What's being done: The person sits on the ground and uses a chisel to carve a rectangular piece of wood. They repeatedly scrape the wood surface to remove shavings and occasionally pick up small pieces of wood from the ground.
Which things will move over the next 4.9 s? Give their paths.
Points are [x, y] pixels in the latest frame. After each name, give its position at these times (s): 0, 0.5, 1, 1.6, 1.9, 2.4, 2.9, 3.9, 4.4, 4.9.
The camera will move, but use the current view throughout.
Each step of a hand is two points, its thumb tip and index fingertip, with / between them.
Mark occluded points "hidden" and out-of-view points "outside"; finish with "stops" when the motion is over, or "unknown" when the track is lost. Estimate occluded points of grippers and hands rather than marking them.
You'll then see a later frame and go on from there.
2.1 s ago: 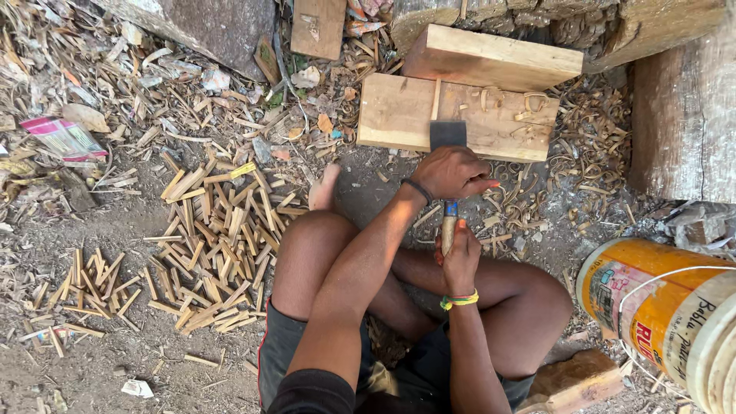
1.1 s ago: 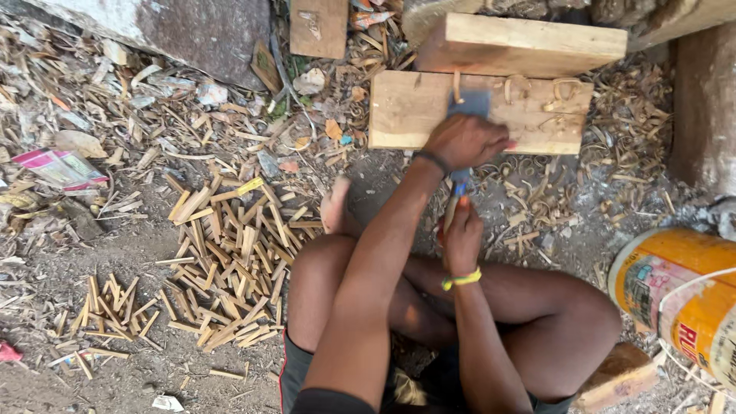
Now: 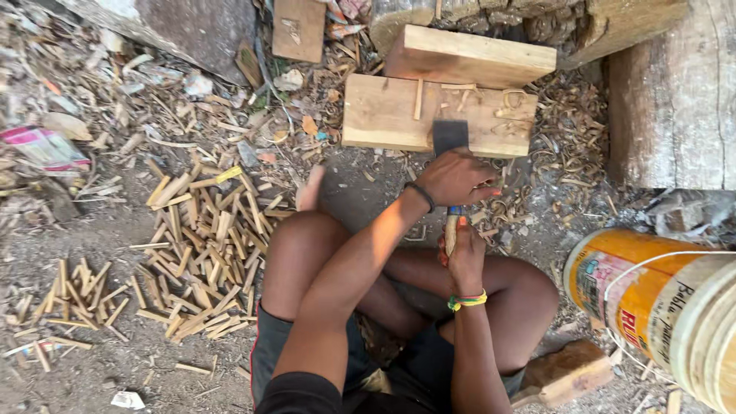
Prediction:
wide chisel with wooden handle: [454, 207] [444, 202] [442, 201] [435, 200] [436, 198] [434, 198] [431, 196] [439, 162] [482, 196] [461, 196]
left hand: [498, 196]/[488, 182] [484, 185]/[476, 169] [482, 182]/[472, 171] [479, 177]/[467, 168] [475, 168]/[469, 162] [473, 170]/[463, 165] [471, 168]/[463, 164] [467, 153]/[463, 134] [426, 133]/[423, 97] [419, 120]/[411, 102]
right hand: [464, 218]/[445, 232] [454, 217]/[439, 229] [454, 220]/[439, 231] [446, 220]/[432, 230] [445, 214]/[431, 230] [441, 213]/[427, 228] [436, 212]/[422, 229] [454, 175]/[431, 187] [483, 221]/[467, 228] [459, 216]/[447, 225]

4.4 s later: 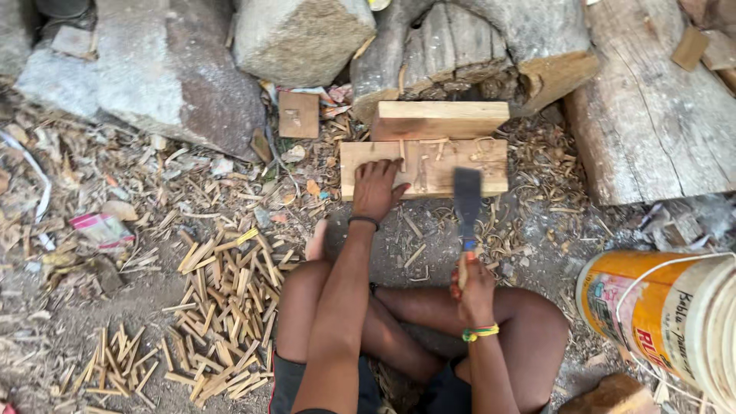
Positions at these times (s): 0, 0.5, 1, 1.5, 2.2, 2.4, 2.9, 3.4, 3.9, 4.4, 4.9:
wide chisel with wooden handle: [468, 232] [451, 236] [443, 230] [431, 233] [430, 235] [429, 236] [424, 238] [418, 230] [416, 206] [440, 209] [439, 234]
left hand: [408, 185]/[400, 158] [401, 177]/[392, 164] [396, 172]/[387, 152] [464, 221]/[462, 193] [459, 216]/[449, 209] [458, 214]/[448, 209] [449, 204]/[450, 183] [442, 199]/[446, 186] [444, 178]/[451, 160] [482, 193]/[480, 181] [468, 213]/[458, 212]
right hand: [473, 254]/[461, 264] [453, 254]/[445, 264] [453, 250]/[441, 257] [442, 250]/[430, 261] [440, 250]/[429, 263] [440, 251]/[429, 264] [433, 258]/[425, 269] [426, 246]/[416, 261] [421, 217]/[410, 233] [452, 226]/[431, 236] [449, 245]/[441, 260]

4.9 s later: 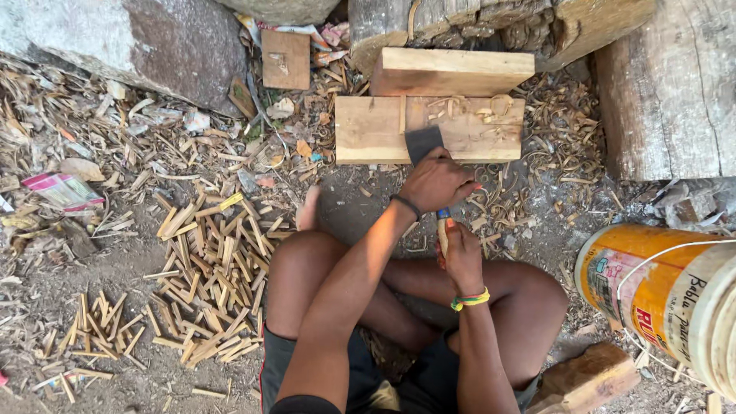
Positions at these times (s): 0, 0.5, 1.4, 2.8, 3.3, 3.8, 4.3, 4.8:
wide chisel with wooden handle: [442, 209] [438, 208] [427, 201] [471, 187] [459, 185] [454, 203] [430, 206] [429, 205]
small pale wooden stick: [403, 114] [403, 114] [403, 114] [415, 102] [413, 104] [403, 107] stops
left hand: [478, 189]/[466, 186] [475, 188]/[463, 185] [466, 177]/[452, 176] [417, 142]/[409, 106] [414, 132]/[404, 116] [426, 139]/[404, 92] [474, 186]/[462, 173] [467, 179]/[453, 172]
right hand: [451, 222]/[440, 237] [448, 222]/[437, 237] [432, 215]/[421, 231] [465, 205]/[455, 218] [457, 205]/[451, 217] [461, 225]/[448, 233] [442, 226]/[428, 232] [441, 226]/[428, 235]

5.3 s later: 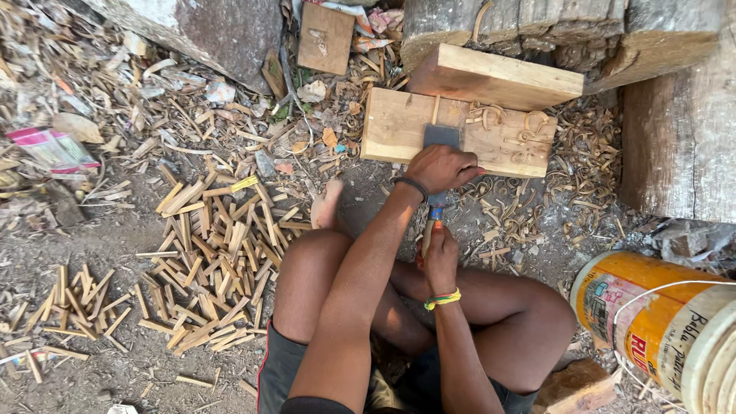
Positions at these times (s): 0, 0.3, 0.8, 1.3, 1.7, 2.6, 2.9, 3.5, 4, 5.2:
wide chisel with wooden handle: [436, 205] [437, 188] [438, 184] [542, 201] [498, 202] [467, 238] [442, 223] [440, 200] [438, 188] [443, 187]
small pale wooden stick: [436, 110] [436, 110] [436, 110] [436, 110] [433, 102] hidden hidden [87, 300] [104, 303] [110, 295]
left hand: [483, 172]/[471, 169] [485, 156]/[473, 154] [482, 153]/[472, 151] [434, 144]/[415, 115] [413, 116]/[408, 106] [256, 255]/[255, 238] [202, 249]/[201, 237] [83, 305]/[74, 301] [130, 305]/[108, 308] [161, 247]/[156, 253]
right hand: [439, 224]/[424, 236] [439, 205]/[422, 218] [445, 195]/[424, 211] [536, 219]/[513, 222] [495, 221]/[484, 225] [450, 227]/[443, 243] [442, 233]/[439, 248] [440, 205]/[435, 220] [438, 196]/[435, 210] [442, 202]/[438, 211]

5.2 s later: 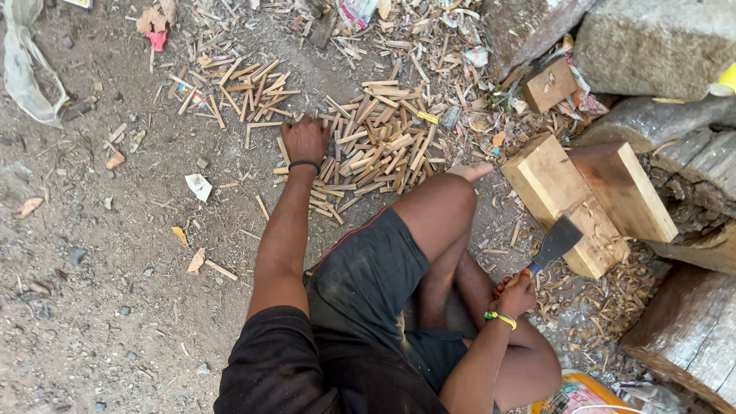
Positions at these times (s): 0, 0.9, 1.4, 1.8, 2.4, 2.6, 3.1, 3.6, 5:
wide chisel with wooden handle: [537, 263] [527, 289] [552, 296] [542, 291] [531, 287] [531, 288] [531, 279] [521, 275] [530, 257]
left hand: [328, 129]/[318, 129] [546, 194]/[567, 191] [573, 214]/[578, 219] [570, 201]/[585, 202] [555, 223]/[574, 212] [548, 228]/[573, 198] [567, 297]/[571, 284] [562, 291]/[559, 277] [576, 267]/[585, 257]
right hand: [527, 272]/[517, 275] [513, 300]/[500, 302] [539, 303]/[526, 302] [529, 298]/[518, 300] [518, 293]/[508, 296] [519, 295]/[508, 297] [525, 292]/[508, 289] [513, 290]/[497, 289] [526, 268]/[509, 265]

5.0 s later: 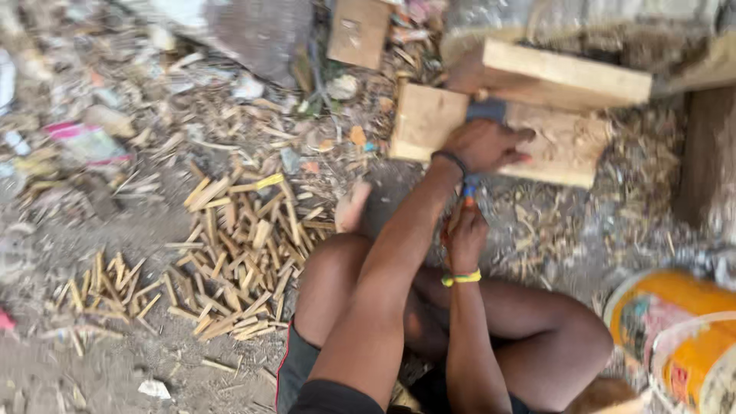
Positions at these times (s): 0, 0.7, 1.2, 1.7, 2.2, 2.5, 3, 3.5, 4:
wide chisel with wooden handle: [470, 184] [553, 218] [490, 218] [486, 222] [474, 224] stops
small brown wooden stick: [457, 109] [457, 109] [463, 120] [470, 123] stops
left hand: [528, 159]/[534, 135] [462, 143]/[449, 113] [457, 147]/[456, 125] [508, 181]/[502, 133] [524, 216]/[514, 197] [523, 211]/[506, 199] [524, 209]/[502, 200] [525, 208]/[504, 198] [523, 200]/[505, 192]
right hand: [474, 200]/[457, 208] [551, 240]/[518, 239] [496, 240]/[478, 247] [490, 244]/[474, 252] [481, 242]/[464, 253] [480, 241]/[464, 252] [481, 242]/[465, 248] [483, 240]/[463, 249] [475, 239]/[459, 250]

